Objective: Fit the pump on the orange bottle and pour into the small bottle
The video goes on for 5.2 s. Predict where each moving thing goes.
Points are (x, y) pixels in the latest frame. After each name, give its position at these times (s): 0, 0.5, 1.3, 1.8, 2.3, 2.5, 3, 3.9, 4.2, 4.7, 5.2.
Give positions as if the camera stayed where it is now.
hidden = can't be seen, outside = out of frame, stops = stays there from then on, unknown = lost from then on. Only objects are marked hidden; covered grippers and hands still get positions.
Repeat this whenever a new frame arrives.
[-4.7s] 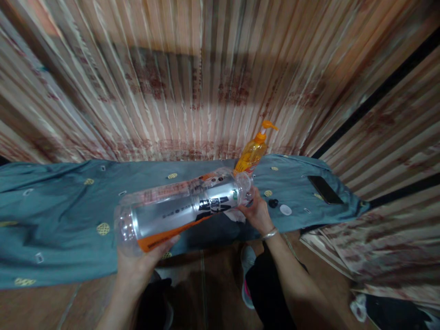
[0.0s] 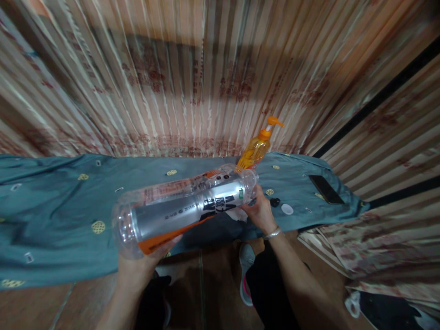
large clear bottle with silver and orange label: (186, 208) (186, 208) (187, 207) (190, 205) (191, 205) (192, 204) (194, 203) (197, 201) (197, 201) stops

